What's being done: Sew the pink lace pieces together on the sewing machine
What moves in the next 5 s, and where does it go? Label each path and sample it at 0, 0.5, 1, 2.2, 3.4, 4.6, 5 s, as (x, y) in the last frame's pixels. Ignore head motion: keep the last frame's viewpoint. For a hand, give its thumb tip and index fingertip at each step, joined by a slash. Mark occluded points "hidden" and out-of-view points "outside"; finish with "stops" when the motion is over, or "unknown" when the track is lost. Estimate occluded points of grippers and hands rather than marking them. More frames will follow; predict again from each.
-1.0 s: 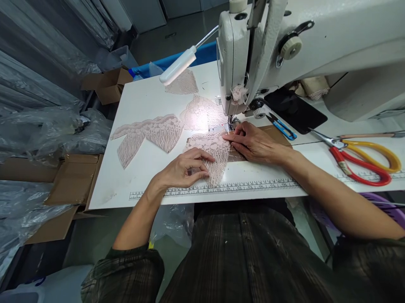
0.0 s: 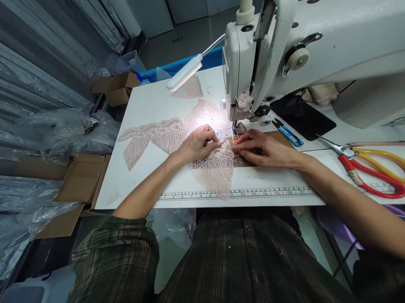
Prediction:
pink lace piece: (215, 167) (216, 168) (217, 170) (216, 169) (217, 169) (218, 166) (223, 163)
left hand: (220, 145)/(214, 146) (224, 147)/(218, 129) (224, 144)/(219, 131) (227, 145)/(221, 128) (225, 140)/(220, 128) (228, 154)/(228, 143) (230, 151)/(233, 139)
right hand: (241, 154)/(230, 152) (221, 143)/(223, 142) (221, 143)/(225, 132) (224, 139)/(224, 128) (221, 138)/(226, 129) (245, 146)/(235, 147) (248, 147)/(238, 147)

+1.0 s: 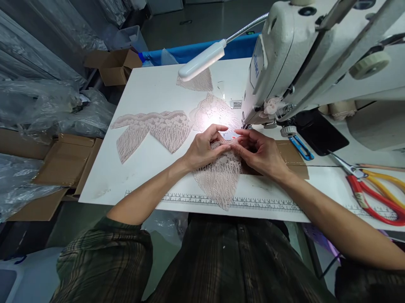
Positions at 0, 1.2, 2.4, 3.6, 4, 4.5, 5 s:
pink lace piece: (220, 175) (220, 174) (221, 174) (222, 170) (227, 167) stops
left hand: (232, 148)/(227, 132) (236, 150)/(230, 130) (234, 145)/(230, 130) (234, 159)/(234, 146) (237, 156)/(240, 143) (221, 157)/(239, 145) (225, 161)/(239, 145)
right hand: (230, 147)/(233, 135) (234, 144)/(233, 131) (231, 142)/(235, 132) (254, 153)/(243, 152) (257, 154)/(244, 153) (250, 165)/(238, 165) (252, 163)/(240, 165)

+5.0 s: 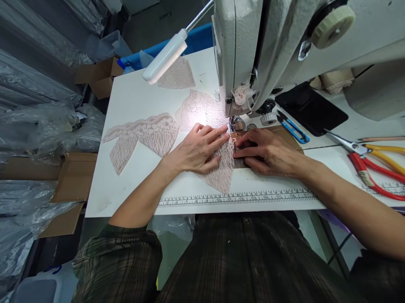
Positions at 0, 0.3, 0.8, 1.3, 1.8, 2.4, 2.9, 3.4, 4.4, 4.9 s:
pink lace piece: (218, 164) (219, 164) (218, 164) (219, 161) (219, 159) (219, 157) (218, 155) (219, 148) (214, 138) (212, 139)
left hand: (217, 158)/(229, 139) (221, 161)/(229, 138) (229, 154)/(230, 136) (229, 151)/(232, 132) (227, 152)/(233, 132) (228, 151)/(231, 142) (229, 152)/(232, 139) (230, 143)/(231, 129) (226, 166)/(226, 159) (224, 157)/(221, 163)
right hand: (244, 157)/(233, 160) (247, 152)/(232, 150) (243, 153)/(231, 150) (243, 151)/(231, 147) (242, 151)/(232, 147) (242, 153)/(232, 147) (241, 150)/(231, 143) (239, 148)/(230, 140) (253, 138)/(243, 135) (232, 174)/(230, 161)

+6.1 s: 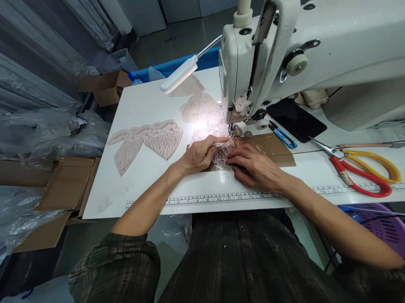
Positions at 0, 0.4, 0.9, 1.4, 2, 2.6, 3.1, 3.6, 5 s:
left hand: (219, 148)/(227, 140) (225, 157)/(229, 155) (224, 162)/(228, 164) (226, 163)/(229, 163) (226, 163)/(229, 166) (226, 159)/(230, 159) (228, 154)/(230, 153) (228, 153)/(231, 153) (231, 160)/(230, 160)
right hand: (234, 169)/(228, 166) (235, 170)/(228, 168) (249, 145)/(239, 148) (244, 151)/(230, 147) (244, 154)/(231, 154) (242, 152)/(231, 148) (245, 144)/(235, 137) (244, 149)/(233, 144) (243, 152)/(229, 150)

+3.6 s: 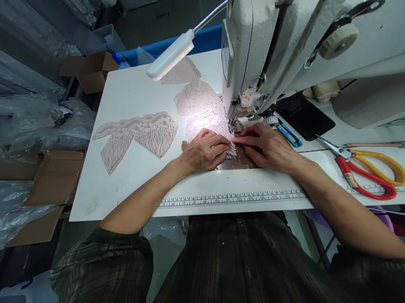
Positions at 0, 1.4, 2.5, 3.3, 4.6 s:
pink lace piece: (211, 131) (211, 131) (208, 125) (207, 123) (206, 121)
left hand: (227, 152)/(230, 151) (230, 160)/(229, 158) (228, 153)/(229, 147) (228, 153)/(228, 139) (226, 150)/(230, 134)
right hand: (245, 147)/(232, 141) (243, 150)/(228, 147) (240, 145)/(229, 137) (239, 145)/(230, 138) (244, 138)/(240, 131)

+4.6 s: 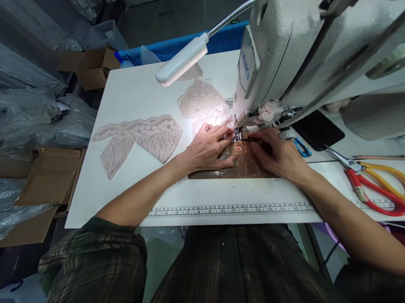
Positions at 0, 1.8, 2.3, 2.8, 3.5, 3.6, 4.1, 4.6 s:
pink lace piece: (213, 126) (205, 151) (208, 152) (204, 153) (205, 157) stops
left hand: (233, 157)/(237, 141) (212, 130)/(210, 125) (225, 139)/(215, 137) (228, 136)/(220, 126) (229, 146)/(226, 132) stops

